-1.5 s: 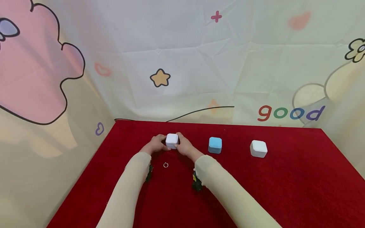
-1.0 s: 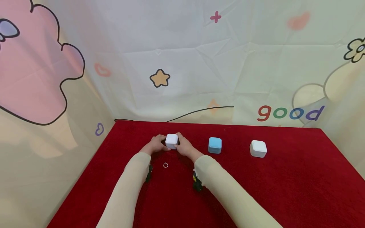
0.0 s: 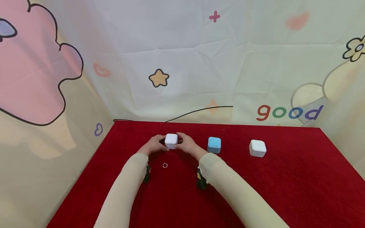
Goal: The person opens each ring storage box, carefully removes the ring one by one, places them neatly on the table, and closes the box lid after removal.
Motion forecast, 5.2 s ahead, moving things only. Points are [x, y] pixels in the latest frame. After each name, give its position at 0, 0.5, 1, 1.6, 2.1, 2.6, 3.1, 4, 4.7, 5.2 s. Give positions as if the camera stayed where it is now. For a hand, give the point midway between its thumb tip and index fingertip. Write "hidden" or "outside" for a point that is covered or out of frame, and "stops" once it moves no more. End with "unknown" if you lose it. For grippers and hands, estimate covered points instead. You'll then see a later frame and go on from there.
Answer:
left hand: [171, 141] [170, 140] [166, 139] [164, 136] [162, 135] [162, 134] [164, 135] [170, 137] [177, 139] [186, 140]
right hand: [178, 138] [181, 137] [182, 137] [187, 138] [196, 137] [202, 139] [205, 139] [214, 139] [220, 140] [223, 140]

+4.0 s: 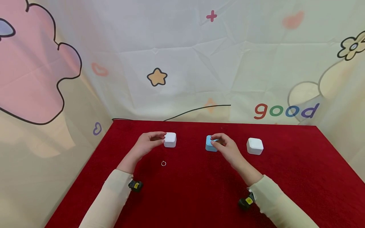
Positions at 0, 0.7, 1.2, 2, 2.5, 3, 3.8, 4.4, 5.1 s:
left hand: [168, 136] [176, 138] [184, 138] [196, 138] [200, 138] [203, 138] [207, 139] stops
right hand: [212, 138] [218, 138] [221, 138] [221, 138] [222, 137] [219, 137] [217, 137] [214, 137] [213, 139]

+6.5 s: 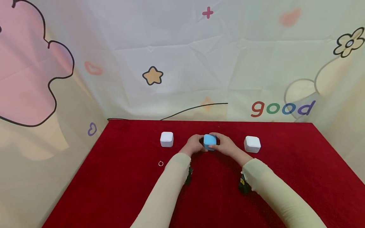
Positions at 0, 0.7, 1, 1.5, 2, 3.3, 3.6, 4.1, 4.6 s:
right hand: [210, 138] [210, 137] [210, 137] [210, 136] [210, 135] [210, 133] [210, 132] [211, 131] [211, 129]

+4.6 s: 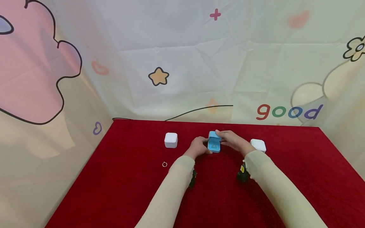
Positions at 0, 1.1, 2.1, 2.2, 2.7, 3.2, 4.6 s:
right hand: [216, 131] [215, 130] [220, 128] [220, 129] [223, 127] [226, 128] [221, 139]

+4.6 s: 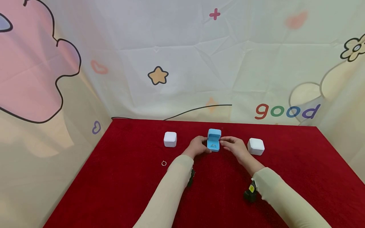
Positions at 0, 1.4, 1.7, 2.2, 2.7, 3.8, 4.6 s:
right hand: [220, 138] [215, 144] stops

